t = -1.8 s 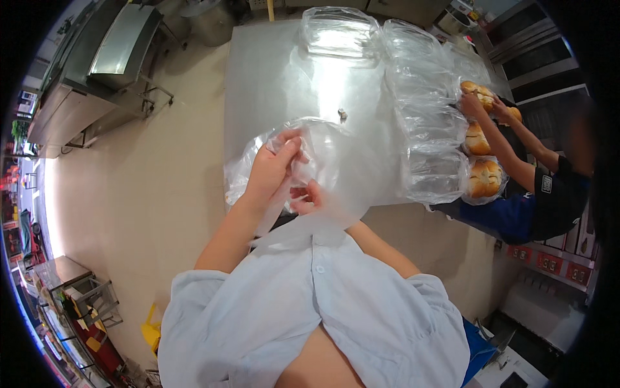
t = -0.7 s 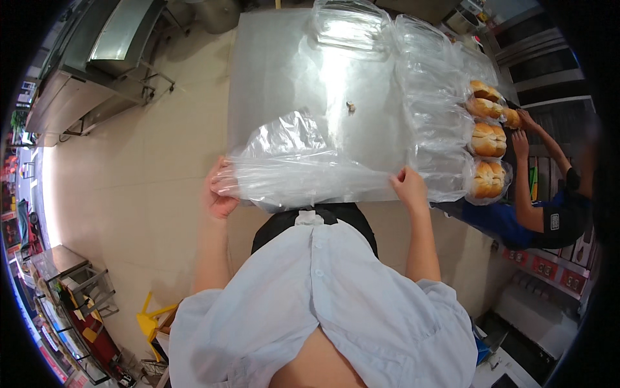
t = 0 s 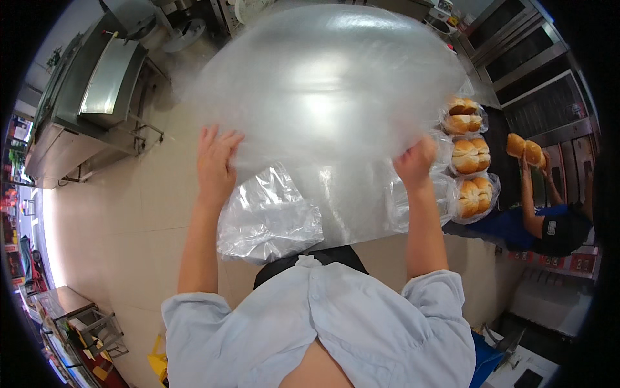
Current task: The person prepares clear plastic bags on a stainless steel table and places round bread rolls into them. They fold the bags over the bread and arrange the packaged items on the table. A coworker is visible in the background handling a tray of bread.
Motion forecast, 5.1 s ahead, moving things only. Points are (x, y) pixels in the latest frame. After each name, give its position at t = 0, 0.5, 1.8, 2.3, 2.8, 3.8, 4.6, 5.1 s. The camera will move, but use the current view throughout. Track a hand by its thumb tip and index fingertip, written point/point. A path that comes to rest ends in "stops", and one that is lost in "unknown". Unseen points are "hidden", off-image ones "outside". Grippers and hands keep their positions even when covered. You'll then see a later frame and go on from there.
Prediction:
clear plastic bag: (320, 87) (311, 127) (319, 114) stops
clear plastic bag: hidden hidden hidden hidden (280, 210) (303, 211) (312, 210) (351, 241)
small crumpled scrap: (325, 156) (325, 156) (330, 140) hidden hidden hidden (267, 155) (267, 155)
left hand: (232, 158)/(239, 146) (263, 131)/(249, 116) (283, 191)/(280, 181) (291, 244)/(289, 237) (295, 234)/(292, 225) (272, 225)/(272, 220) (245, 228)/(245, 215) (330, 269)/(350, 228)
right hand: (398, 140)/(404, 135) (355, 100)/(362, 87) (329, 153)/(328, 147) (272, 167)/(269, 155) (312, 215)/(314, 203) (335, 183)/(331, 174) (400, 191)/(395, 183) (342, 211)/(330, 211)

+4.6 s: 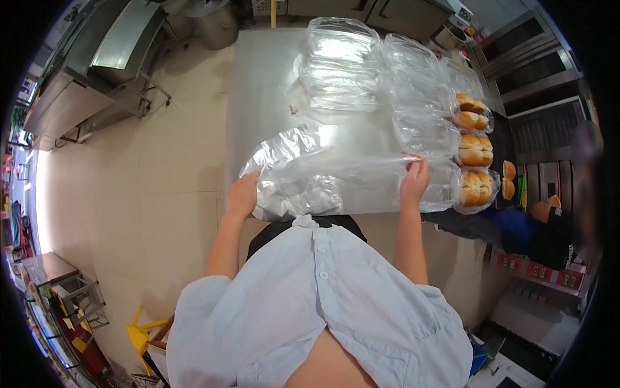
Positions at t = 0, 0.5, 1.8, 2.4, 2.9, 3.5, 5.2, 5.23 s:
clear plastic bag: (329, 170) (408, 183) (338, 156) (350, 163) (341, 175) (388, 160) (358, 117) (359, 117)
left hand: (254, 186)/(256, 173) (359, 214)/(379, 176) (302, 188)/(306, 184) (284, 139)/(292, 143) (229, 132)/(237, 129) (245, 103)/(251, 83) (306, 157)/(305, 132) (308, 155)/(308, 131)
right hand: (415, 161)/(410, 153) (380, 151)/(368, 150) (306, 181)/(311, 188) (318, 162)/(366, 126) (349, 176)/(353, 168) (415, 123)/(414, 121) (379, 150)/(382, 138) (380, 147)/(382, 138)

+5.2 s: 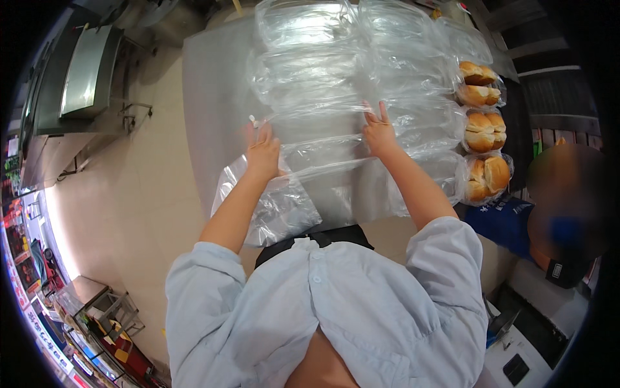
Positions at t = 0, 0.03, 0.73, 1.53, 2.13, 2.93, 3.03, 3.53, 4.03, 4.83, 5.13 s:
clear plastic bag: (320, 141) (322, 140) (308, 156) stops
clear plastic bag: hidden hidden hidden (250, 221) (259, 221) (250, 248) (242, 232) (257, 234) (291, 242) (283, 266) (279, 250)
left hand: (281, 173)/(275, 145) (284, 170)/(279, 143) (268, 227)/(267, 220) (220, 239)/(219, 228) (211, 237)/(206, 226) (204, 268)/(215, 256) (212, 245)/(214, 223) (253, 257)/(249, 251) (242, 261)/(238, 248) (237, 251)/(245, 247) (149, 245)/(139, 224)
right hand: (369, 145)/(371, 130) (368, 141)/(371, 129) (303, 232)/(305, 225) (270, 228)/(272, 224) (293, 233)/(287, 229) (269, 214)/(259, 194) (249, 254)/(239, 227) (282, 220)/(271, 226) (248, 265)/(251, 257) (315, 241)/(337, 214) (375, 215)/(378, 207)

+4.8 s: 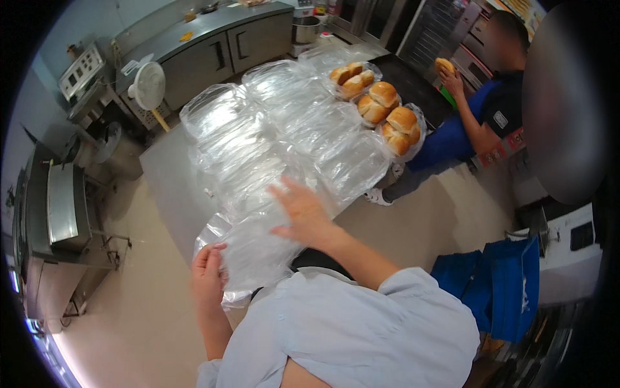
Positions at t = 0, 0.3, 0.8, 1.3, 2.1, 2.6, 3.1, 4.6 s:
clear plastic bag: (257, 250) (225, 195) (242, 224) (252, 243) (278, 234) (291, 221) stops
left hand: (219, 254)/(223, 249) (147, 243)/(140, 214) (201, 274)/(201, 265) (217, 277)/(193, 260) (261, 272)/(243, 253) (279, 238)/(274, 227) (245, 277)/(232, 265) (211, 286)/(213, 286)
right hand: (277, 229)/(274, 192) (268, 148)/(271, 147) (293, 201)/(301, 191) (263, 206)/(258, 184) (324, 230)/(313, 211) (318, 211)/(313, 206) (298, 241)/(300, 239) (245, 325)/(248, 321)

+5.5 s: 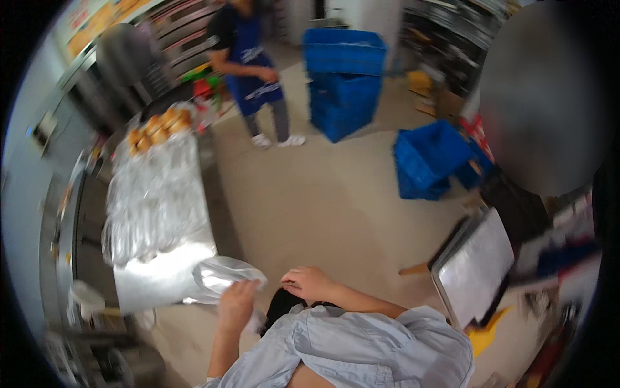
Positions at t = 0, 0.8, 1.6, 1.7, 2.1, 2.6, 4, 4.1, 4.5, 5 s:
bundle of flat clear plastic bags: (228, 279) (356, 387) outside outside outside (532, 379) (581, 219) (581, 211) (578, 202) (581, 200)
left hand: (250, 298)/(256, 286) outside outside outside outside (532, 379)/(535, 374) (564, 271)/(563, 266) (565, 269)/(564, 263) stops
right hand: (288, 287)/(289, 281) outside outside outside outside unknown

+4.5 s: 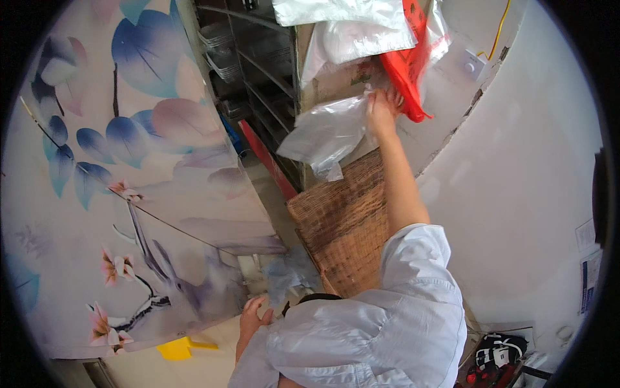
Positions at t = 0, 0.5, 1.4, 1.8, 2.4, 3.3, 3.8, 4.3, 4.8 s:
bundle of flat clear plastic bags: (327, 134) (363, 123) (350, 128) (339, 131) (358, 128) (358, 128) hidden hidden hidden
left hand: (272, 312)/(263, 299) (272, 310)/(265, 299) (272, 316)/(265, 308) (271, 317)/(264, 310) (263, 361)/(255, 358) outside outside outside (90, 357)/(90, 356)
right hand: (371, 94)/(375, 89) (374, 78)/(379, 72) (366, 79)/(373, 66) (360, 77)/(366, 69) (307, 173)/(316, 160) (263, 345)/(263, 340) (160, 368)/(161, 367) (146, 361)/(147, 359) (125, 330)/(128, 327)

